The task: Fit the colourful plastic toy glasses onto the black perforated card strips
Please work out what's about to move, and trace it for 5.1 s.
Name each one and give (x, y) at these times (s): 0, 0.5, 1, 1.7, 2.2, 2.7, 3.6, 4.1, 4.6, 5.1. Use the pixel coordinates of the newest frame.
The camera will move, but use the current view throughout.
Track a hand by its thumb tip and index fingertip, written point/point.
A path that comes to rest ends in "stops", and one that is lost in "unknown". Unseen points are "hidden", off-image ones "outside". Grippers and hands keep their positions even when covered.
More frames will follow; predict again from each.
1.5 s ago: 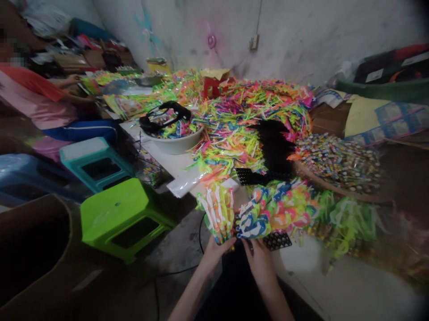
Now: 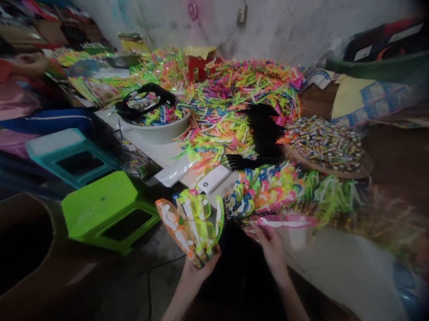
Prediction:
bunch of colourful toy glasses: (194, 225) (195, 222) (190, 221) (207, 233) (192, 225) (191, 225) (190, 222) (201, 224) (219, 234) (199, 216)
pink toy glasses: (285, 222) (269, 208) hidden hidden hidden hidden hidden hidden hidden hidden
yellow toy glasses: hidden hidden hidden (228, 229) (281, 223) (269, 218) hidden hidden hidden hidden
yellow toy glasses: hidden hidden hidden hidden hidden hidden hidden hidden (241, 228) (277, 220)
left hand: (219, 253)/(215, 248) (218, 246)/(212, 241) (215, 246)/(209, 240) (227, 265)/(222, 247) (220, 251)/(212, 245) (218, 248)/(212, 243) (217, 244)/(212, 242) (228, 250)/(223, 247) (239, 266)/(233, 253) (226, 237)/(220, 228)
right hand: (255, 225)/(253, 221) (241, 220)/(240, 219) (239, 217)/(238, 218) (226, 255)/(221, 252) (263, 229)/(261, 225) (249, 221)/(246, 220) (246, 217)/(244, 215) (245, 225)/(243, 220) (242, 262)/(239, 257) (254, 221)/(252, 220)

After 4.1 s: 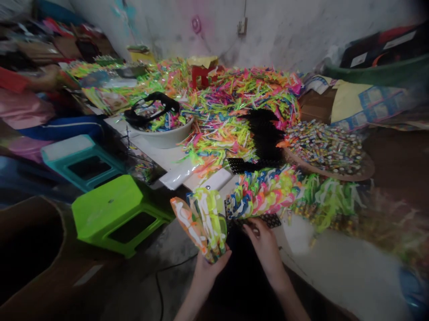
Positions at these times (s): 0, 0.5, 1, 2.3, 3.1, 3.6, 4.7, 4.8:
bunch of colourful toy glasses: (203, 225) (221, 234) (202, 217) (206, 214) (211, 239) (210, 229) (208, 226) (214, 229)
yellow toy glasses: hidden (242, 229) (278, 221) hidden hidden hidden hidden hidden
pink toy glasses: hidden hidden hidden hidden hidden (307, 238) (266, 208) hidden
left hand: (229, 250)/(225, 247) (240, 265)/(235, 253) (227, 238)/(222, 229) (229, 234)/(224, 227) (238, 266)/(233, 254) (232, 252)/(227, 248) (230, 249)/(224, 243) (234, 254)/(229, 246)
right hand: (246, 226)/(244, 221) (242, 260)/(240, 257) (255, 223)/(253, 221) (262, 231)/(258, 220) (235, 261)/(232, 259) (271, 226)/(269, 226) (257, 220)/(255, 217) (257, 228)/(255, 224)

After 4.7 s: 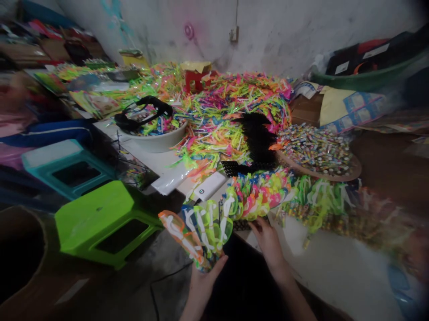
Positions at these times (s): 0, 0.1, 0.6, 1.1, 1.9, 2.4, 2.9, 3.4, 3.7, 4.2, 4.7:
bunch of colourful toy glasses: (202, 232) (208, 235) (224, 245) (212, 235) (205, 235) (206, 235) (210, 231) (225, 244) (210, 238) (203, 236) (204, 240)
yellow toy glasses: hidden (234, 221) (293, 236) (281, 219) (270, 214) (269, 213) (268, 212) hidden hidden hidden hidden
yellow toy glasses: hidden hidden hidden hidden hidden hidden (233, 224) (269, 247) (305, 224) (279, 214) (274, 212)
dark blue toy glasses: hidden hidden (221, 234) (204, 227) (197, 226) (198, 226) (204, 223) (230, 235) (212, 227) (203, 227) (204, 230)
orange toy glasses: hidden hidden (208, 245) (192, 236) (185, 237) (185, 236) (190, 230) (215, 239) (197, 235) (191, 233) (191, 237)
left hand: (224, 255)/(218, 249) (229, 260)/(223, 252) (243, 269)/(241, 260) (231, 257)/(228, 253) (226, 257)/(222, 253) (226, 256)/(222, 252) (233, 252)/(228, 246) (250, 270)/(247, 258) (235, 257)/(237, 264) (228, 252)/(229, 252) (231, 259)/(231, 257)
right hand: (252, 223)/(250, 220) (251, 232)/(250, 228) (262, 249)/(259, 251) (257, 221)/(255, 219) (256, 221)/(253, 219) (255, 220)/(253, 219) (257, 220)/(253, 217) (252, 267)/(250, 275) (277, 225)/(271, 226) (264, 219)/(262, 220) (263, 219)/(259, 218)

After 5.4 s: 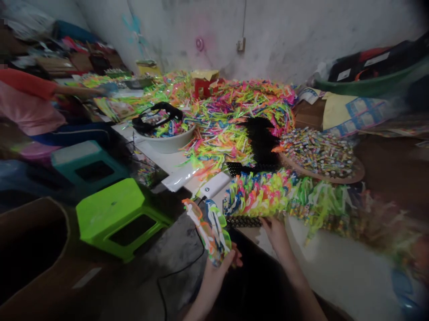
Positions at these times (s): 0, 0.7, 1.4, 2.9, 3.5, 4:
bunch of colourful toy glasses: (210, 230) (224, 237) (210, 228) (233, 237) (209, 225) (206, 224)
yellow toy glasses: (223, 234) (271, 239) (283, 211) hidden hidden hidden
dark blue toy glasses: (212, 222) (233, 234) (216, 226) (291, 237) (294, 214) (284, 207)
orange toy glasses: (200, 226) (217, 233) (203, 224) (240, 235) (215, 222) (213, 221)
green toy glasses: hidden hidden hidden (227, 236) (204, 227) (201, 226)
left hand: (235, 249)/(235, 247) (246, 263)/(247, 251) (231, 247)/(235, 241) (249, 265)/(252, 264) (228, 246)/(234, 246) (225, 244)/(232, 243)
right hand: (262, 218)/(261, 219) (257, 259)/(253, 256) (267, 217)/(266, 220) (270, 251)/(266, 246) (275, 217)/(274, 216) (272, 216)/(271, 216)

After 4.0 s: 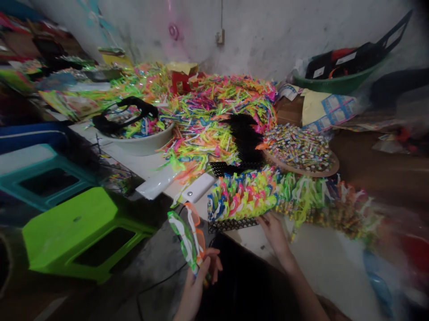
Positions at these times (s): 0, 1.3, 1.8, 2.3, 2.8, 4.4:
orange toy glasses: (195, 231) (241, 226) (235, 225) (228, 220) hidden hidden
green toy glasses: (182, 239) (175, 230) (184, 249) (212, 218) hidden hidden
light blue toy glasses: (377, 280) (377, 280) (377, 280) (377, 280) (377, 280) (392, 266)
left hand: (209, 255)/(217, 253) (206, 233)/(206, 235) (209, 234)/(208, 233) (212, 230)/(211, 227) (212, 231)/(211, 233) (222, 228)/(208, 211)
right hand: (258, 217)/(258, 216) (221, 231)/(221, 229) (219, 232)/(218, 230) (216, 229)/(216, 229) (217, 229)/(217, 227) (372, 284)/(367, 280)

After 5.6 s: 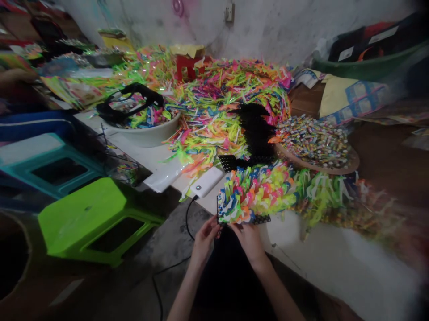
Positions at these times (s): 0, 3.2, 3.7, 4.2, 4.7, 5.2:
bunch of green and orange toy glasses: (406, 232) (406, 232) (391, 241) (372, 251) (347, 264) (286, 274)
left hand: (221, 226)/(218, 215) (253, 249)/(247, 247) (260, 255)/(252, 252) (261, 255)/(252, 252) (327, 312)/(308, 265) (313, 319)/(297, 283)

